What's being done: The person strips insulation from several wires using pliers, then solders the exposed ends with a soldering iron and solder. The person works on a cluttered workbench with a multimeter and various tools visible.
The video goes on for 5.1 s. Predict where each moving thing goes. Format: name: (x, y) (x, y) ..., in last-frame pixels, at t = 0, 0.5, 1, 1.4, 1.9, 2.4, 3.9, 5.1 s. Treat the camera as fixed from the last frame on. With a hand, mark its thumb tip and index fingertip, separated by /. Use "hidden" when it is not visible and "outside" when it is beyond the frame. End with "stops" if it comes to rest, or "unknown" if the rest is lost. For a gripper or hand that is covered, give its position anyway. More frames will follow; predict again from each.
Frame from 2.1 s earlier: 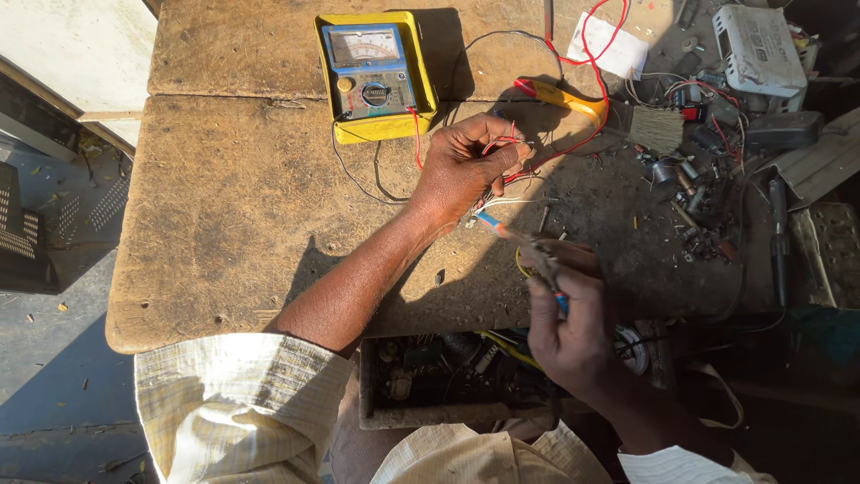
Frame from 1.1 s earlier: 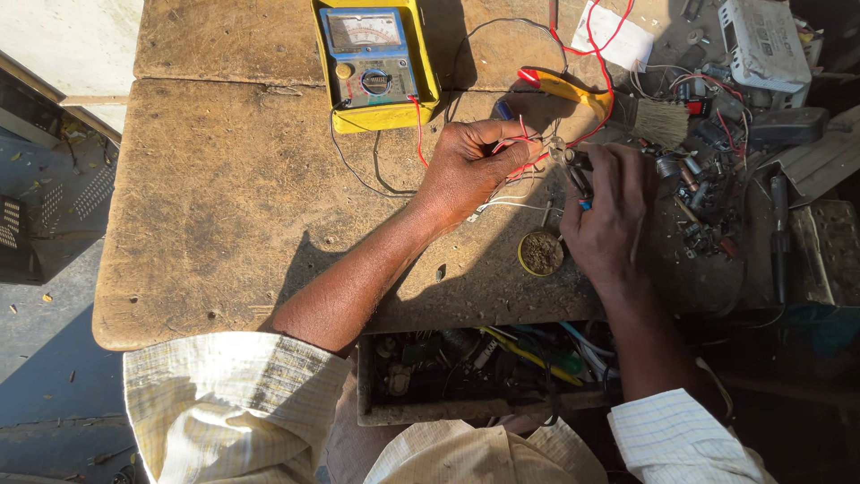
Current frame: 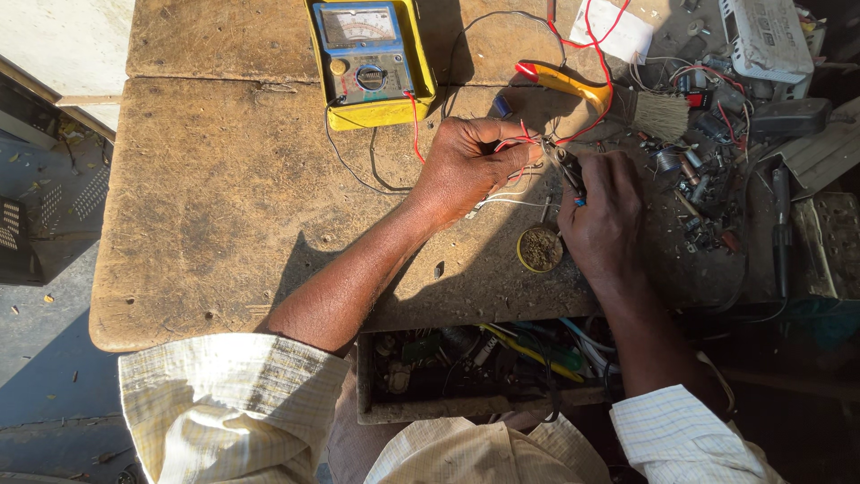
pliers with blue and red handles: (566, 169) (564, 167) (560, 170) (562, 172) (636, 145) (624, 193) hidden (629, 182)
bundle of thin red, white and black wires: (519, 147) (514, 144) (515, 151) (519, 155) (491, 153) (510, 142) (537, 159) (542, 165)
left hand: (535, 153)/(538, 145) (534, 152)/(538, 145) (547, 168)/(534, 150) (548, 176)/(521, 150) (527, 152)/(490, 153) (535, 180)/(529, 118) (531, 170)/(530, 166) (541, 178)/(543, 171)
right hand: (570, 182)/(580, 162) (570, 187)/(578, 163) (557, 182)/(566, 164) (546, 178)/(563, 176) (609, 151)/(617, 166) (602, 206)/(644, 173) (562, 163)/(566, 154) (555, 181)/(576, 158)

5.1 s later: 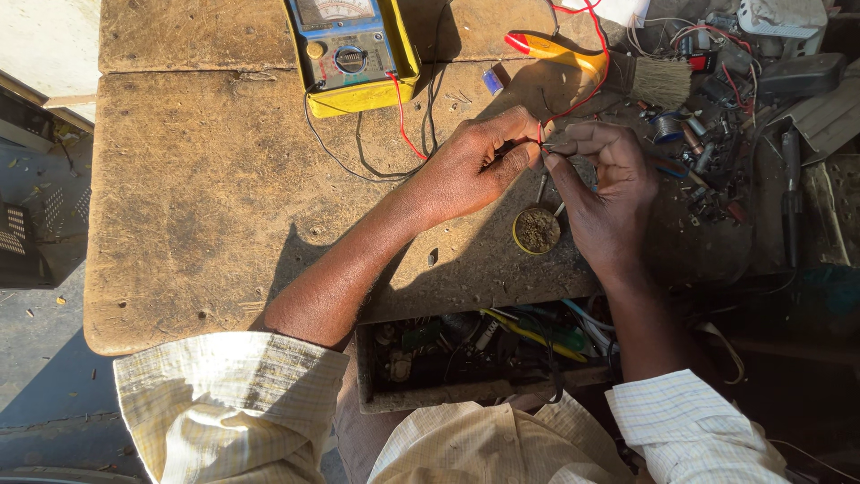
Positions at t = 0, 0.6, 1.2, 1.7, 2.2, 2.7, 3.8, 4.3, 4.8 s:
bundle of thin red, white and black wires: (536, 142) (532, 150) (536, 143) (536, 145) (534, 152) (531, 166) (520, 170) (516, 172) (521, 158)
small round yellow flux tin: (536, 230) (536, 230) (536, 230) (534, 232) (563, 174) (556, 174) (553, 173) (546, 173) (577, 191)
left hand: (536, 156)/(538, 149) (526, 164)/(537, 151) (525, 158)/(539, 143) (528, 162)/(540, 148) (525, 168)/(540, 150) (525, 178)/(536, 164) (523, 185)/(528, 168) (521, 192)/(515, 182) (516, 172)/(528, 163)
right hand: (551, 158)/(572, 133) (547, 163)/(571, 142) (574, 187)/(599, 155) (530, 262)/(554, 213) (546, 205)/(586, 148) (539, 204)/(580, 148) (543, 201)/(571, 148) (547, 202)/(557, 156) (557, 218)/(597, 172)

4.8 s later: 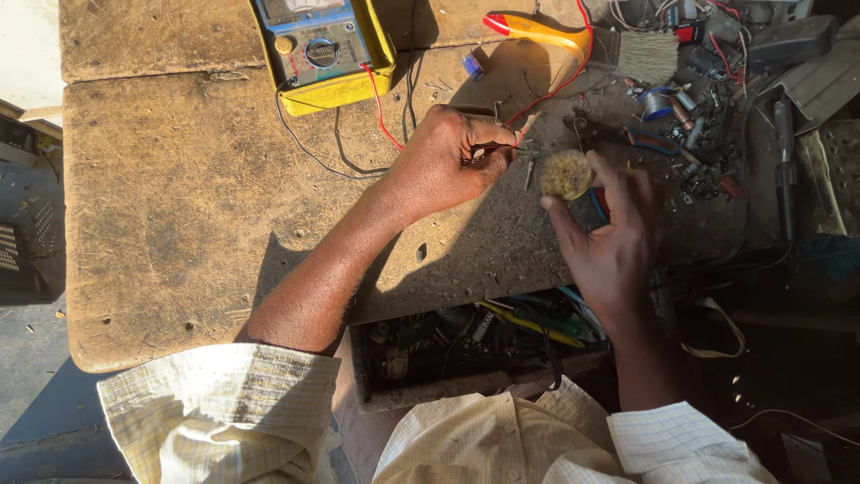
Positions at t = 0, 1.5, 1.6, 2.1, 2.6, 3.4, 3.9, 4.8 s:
bundle of thin red, white and black wires: (508, 144) (509, 109) (509, 107) (476, 73) (491, 95) (505, 107) (513, 110) (512, 112)
small round yellow flux tin: (566, 175) (530, 210) stops
soldering iron with black handle: (786, 171) (856, 200) outside (740, 203) (677, 203) (699, 187) (668, 177) (651, 181)
left hand: (503, 159)/(516, 149) (497, 123)/(504, 124) (498, 119)/(507, 116) (480, 80)/(485, 73) (492, 100)/(497, 97) (507, 117)/(515, 116) (512, 126)/(519, 126) (513, 127)/(516, 129)
right hand: (548, 203)/(585, 154) outside outside (775, 224)/(797, 213) (708, 218)/(725, 194) (730, 201)/(748, 173) (713, 189)/(707, 189) (690, 187)/(687, 189)

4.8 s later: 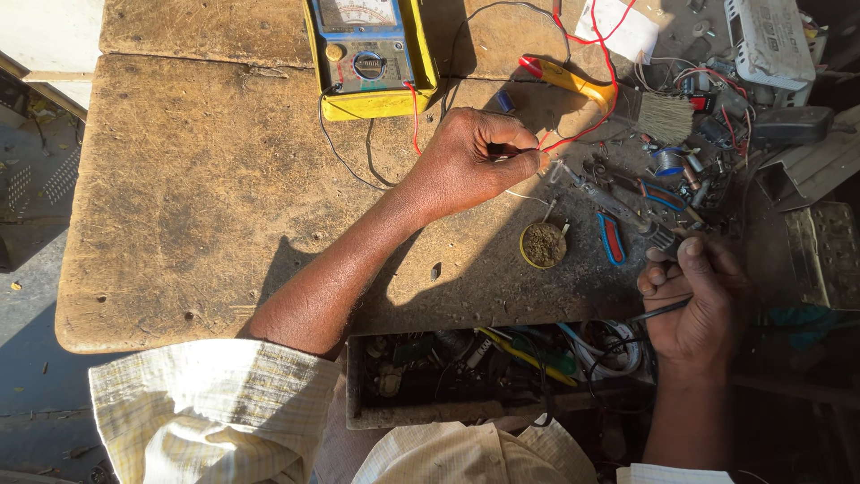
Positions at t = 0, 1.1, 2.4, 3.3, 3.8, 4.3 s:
soldering iron with black handle: (654, 233) (648, 234) (642, 242) (644, 244) (651, 244) (644, 247)

